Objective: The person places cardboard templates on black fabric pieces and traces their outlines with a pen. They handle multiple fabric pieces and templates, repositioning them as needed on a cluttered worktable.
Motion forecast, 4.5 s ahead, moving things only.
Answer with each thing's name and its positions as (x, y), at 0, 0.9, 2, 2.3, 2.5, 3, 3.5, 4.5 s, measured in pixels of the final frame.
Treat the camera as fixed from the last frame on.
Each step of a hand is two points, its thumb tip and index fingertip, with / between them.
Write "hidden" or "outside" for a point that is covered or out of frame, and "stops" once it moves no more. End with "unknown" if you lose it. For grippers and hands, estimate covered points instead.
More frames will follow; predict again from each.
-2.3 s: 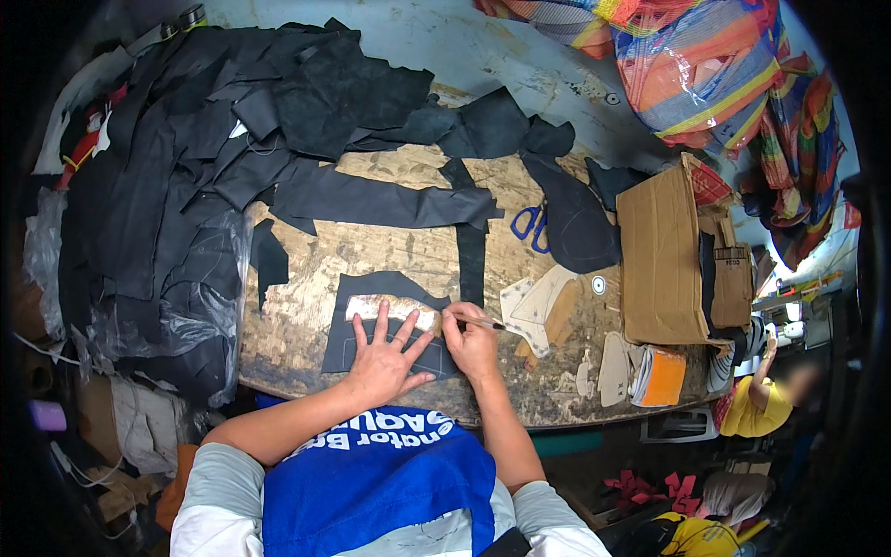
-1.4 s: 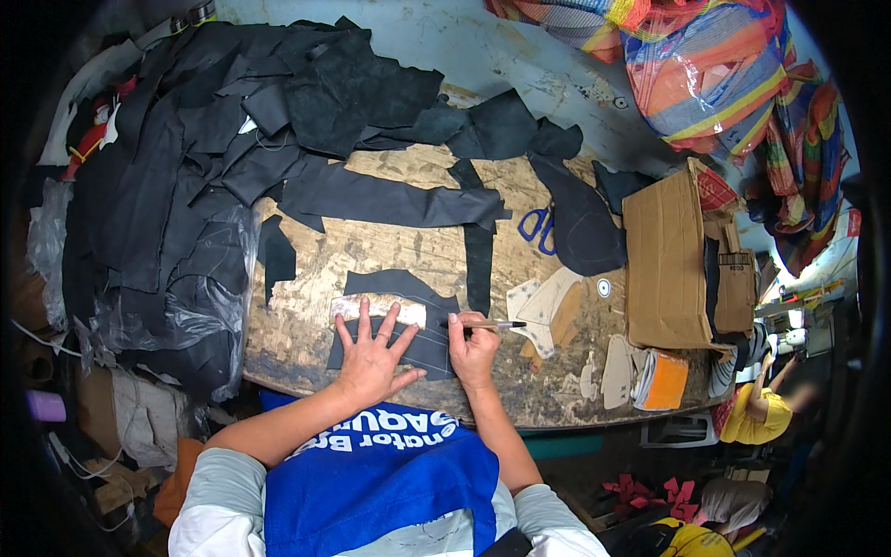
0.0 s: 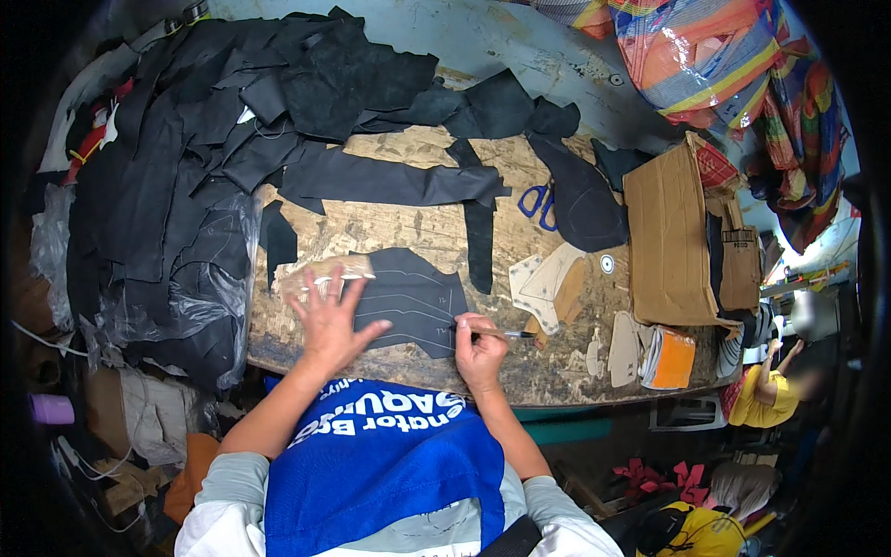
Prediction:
pen: (494, 333) (461, 379) (499, 324) (457, 297) (521, 298) (566, 274) (456, 245) (469, 241)
small black fabric piece with traced outlines: (408, 302) (408, 302) (406, 304) (405, 317) (448, 273) (602, 188) stops
narrow curved cardboard template: (329, 273) (397, 356) (633, 352) stops
large black fabric sheet: (341, 84) (341, 84) (341, 84) (341, 84) (341, 84) (341, 84) (341, 84) (289, 163)
left hand: (388, 329)/(362, 281) (378, 369)/(371, 347) (364, 296)/(344, 250) (365, 296)/(366, 288) (365, 283)/(365, 265) (366, 210)/(354, 188) (343, 137)/(329, 104) (201, 124)/(221, 107)
right hand: (463, 319)/(463, 324) (431, 351)/(433, 330) (489, 295)/(503, 279) (436, 279)/(446, 262) (498, 252)/(496, 247) (575, 239)/(573, 239) (449, 234)/(459, 213) (465, 238)/(437, 204)

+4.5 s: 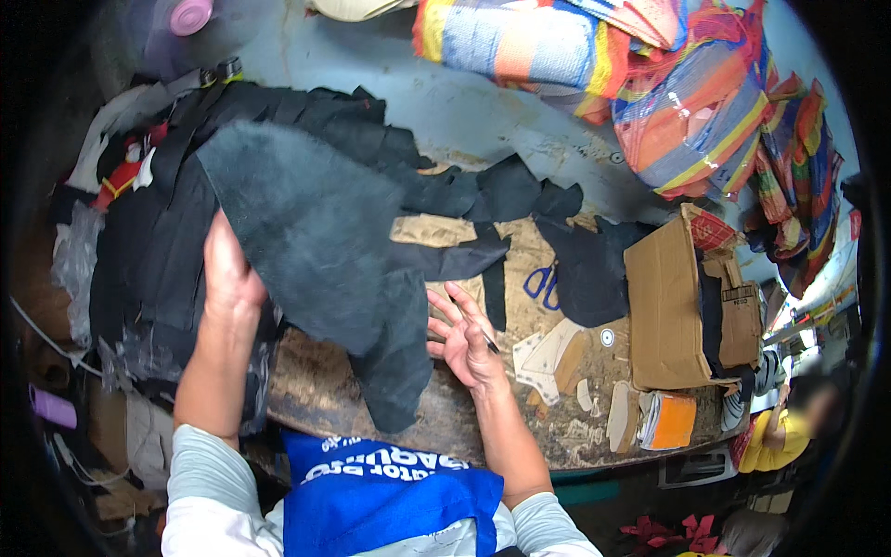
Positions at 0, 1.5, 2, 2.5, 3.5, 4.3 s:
pen: (476, 324) (509, 340) (568, 344) (602, 382) (544, 411) (551, 355)
large black fabric sheet: (320, 251) (371, 345) (363, 306) (357, 334) (353, 350) (365, 349)
left hand: (241, 202)/(259, 187) (274, 274)/(284, 278) (172, 261)/(176, 231) (119, 274)/(119, 237) (476, 371)/(478, 311) (419, 428)/(419, 407)
right hand: (472, 323)/(449, 289) (493, 332)/(504, 331) (553, 302)/(551, 326) (580, 313)/(578, 344) (534, 403)/(552, 391) (538, 357)/(557, 356)

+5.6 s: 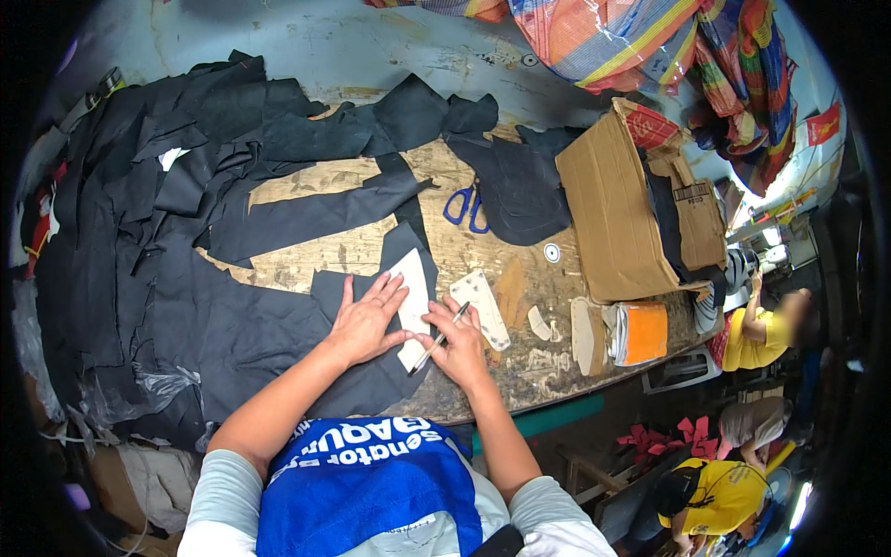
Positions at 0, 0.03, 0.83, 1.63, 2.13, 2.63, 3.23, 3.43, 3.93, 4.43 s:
pen: (440, 338) (440, 332) (450, 358) (504, 356) (464, 349) (445, 335) (443, 323) (441, 289) (415, 234) (441, 216)
wide curved white and tan cardboard template: (414, 306) (413, 301) (414, 293) (419, 296) (419, 295) (420, 290) (420, 289) (418, 286) (423, 301) (420, 294)
left hand: (409, 339)/(403, 290) (410, 335)/(403, 286) (417, 341)/(406, 292) (416, 339)/(408, 294) (417, 339)/(411, 296) (405, 342)/(411, 295) (412, 354)/(411, 297) (416, 352)/(401, 290) (418, 353)/(421, 308) (420, 350)/(417, 303)
right hand: (416, 337)/(425, 318) (418, 334)/(427, 315) (433, 352)/(437, 339) (487, 333)/(476, 317) (427, 356)/(429, 356) (414, 346)/(417, 344) (411, 333)/(416, 334) (414, 304)/(418, 303) (390, 256)/(398, 255) (415, 231)/(422, 232)

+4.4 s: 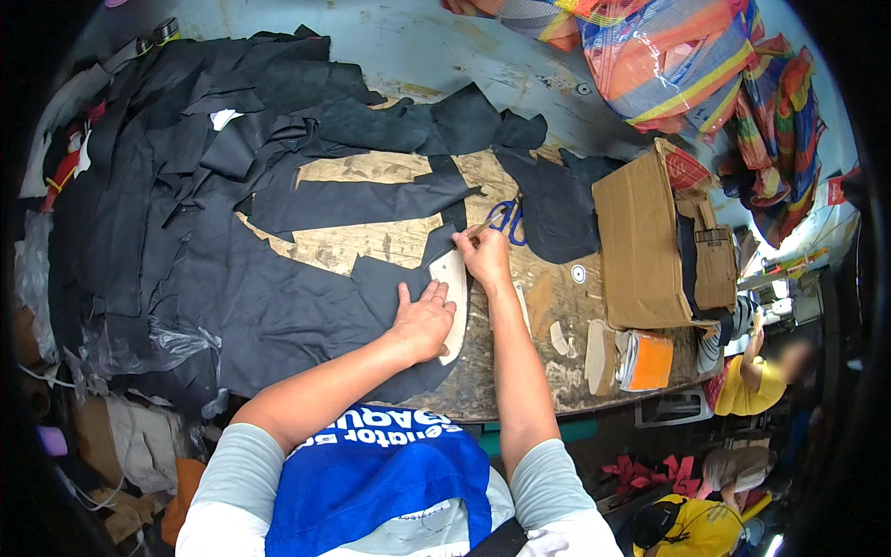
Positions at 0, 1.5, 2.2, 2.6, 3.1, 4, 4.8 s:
pen: (482, 227) (487, 331) (468, 242) (479, 235) (472, 329) (498, 363) (501, 372)
wide curved white and tan cardboard template: (452, 298) (452, 295) (453, 312) (451, 301) (450, 296) (471, 305) (402, 323)
left hand: (443, 352)/(447, 306) (438, 354)/(445, 300) (440, 358)/(444, 300) (441, 358)/(442, 303) (439, 356)/(441, 302) (368, 283)/(363, 251) (402, 356)/(394, 307)
right hand: (455, 237)/(462, 240) (450, 332)/(451, 333) (432, 256)/(438, 260) (454, 238)/(458, 244) (462, 313)/(466, 312) (491, 339)/(490, 327) (472, 358)/(471, 345)

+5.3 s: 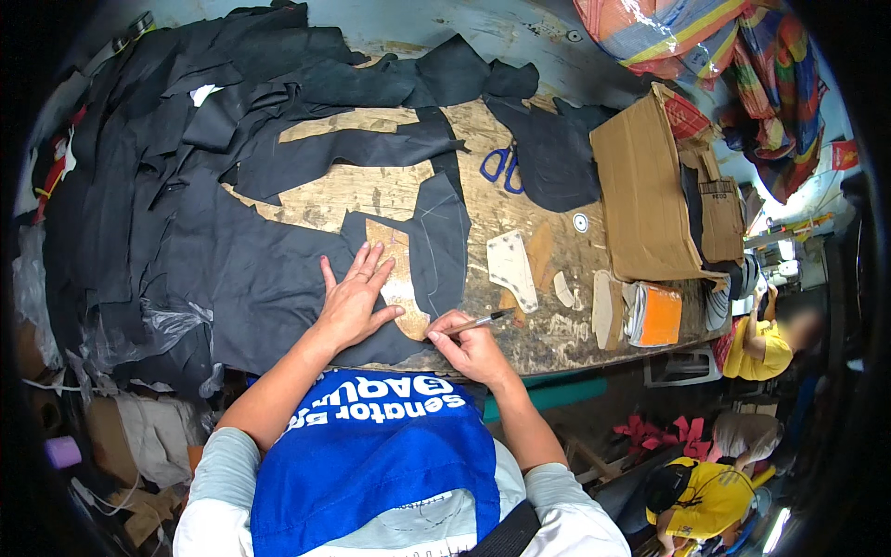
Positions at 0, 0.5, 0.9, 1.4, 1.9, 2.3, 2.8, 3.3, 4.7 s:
pen: (471, 324) (422, 299) (395, 210) (396, 209) (431, 270) (477, 320) (453, 348) (441, 292) (502, 263)
wide curved white and tan cardboard template: (397, 277) (396, 269) (401, 287) (399, 281) (398, 276) (399, 276) (399, 275) (397, 267) (371, 284)
left hand: (400, 314)/(389, 262) (401, 340)/(388, 259) (405, 329)/(380, 250) unknown
right hand: (431, 336)/(432, 336) (396, 312)/(400, 309) (371, 225)/(377, 224) (376, 213)/(380, 215) (413, 262)/(417, 265) (440, 313)/(442, 315) (426, 338)/(430, 336) (406, 304)/(406, 305) (473, 245)/(469, 246)

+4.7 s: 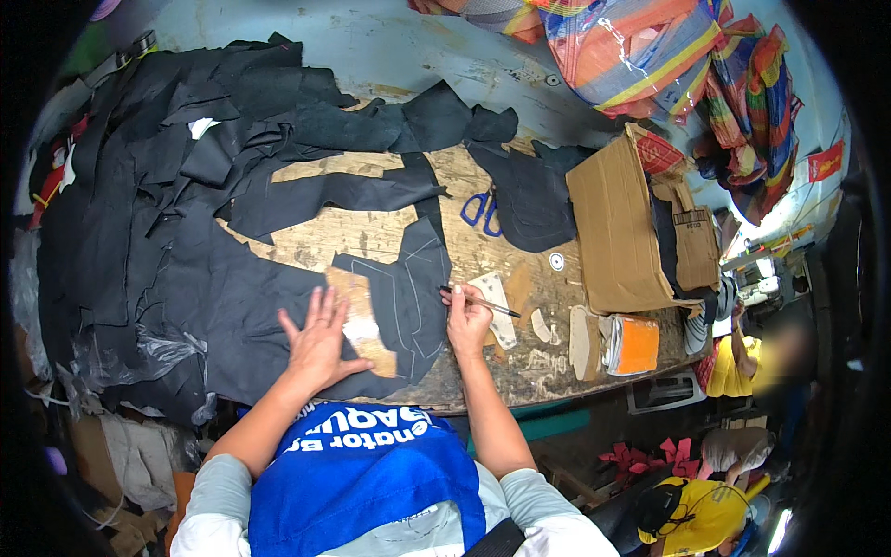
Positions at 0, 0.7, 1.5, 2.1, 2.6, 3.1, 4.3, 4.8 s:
pen: (482, 302) (478, 303) (476, 304) (446, 308) (407, 315) (439, 324) (429, 357) (451, 352)
large black fabric sheet: (281, 309) (281, 309) (281, 309) (281, 309) (281, 309) (281, 309) (292, 297) (310, 292)
wide curved white and tan cardboard template: (358, 322) (318, 327) (314, 328) (318, 328) (321, 326) (314, 328) (376, 302) (416, 289)
left hand: (370, 369)/(341, 298) (332, 375)/(299, 308) (332, 376)/(297, 307) (334, 376)/(300, 308) (337, 375)/(302, 307) (323, 377)/(289, 308) (363, 346)/(333, 276) (347, 334)/(347, 285)
right hand: (454, 285)/(450, 287) (452, 289)/(449, 294) (450, 290)/(449, 296) (416, 299)/(412, 300) (378, 310)/(379, 312) (429, 296)/(428, 292) (406, 337)/(414, 328) (435, 336)/(443, 329)

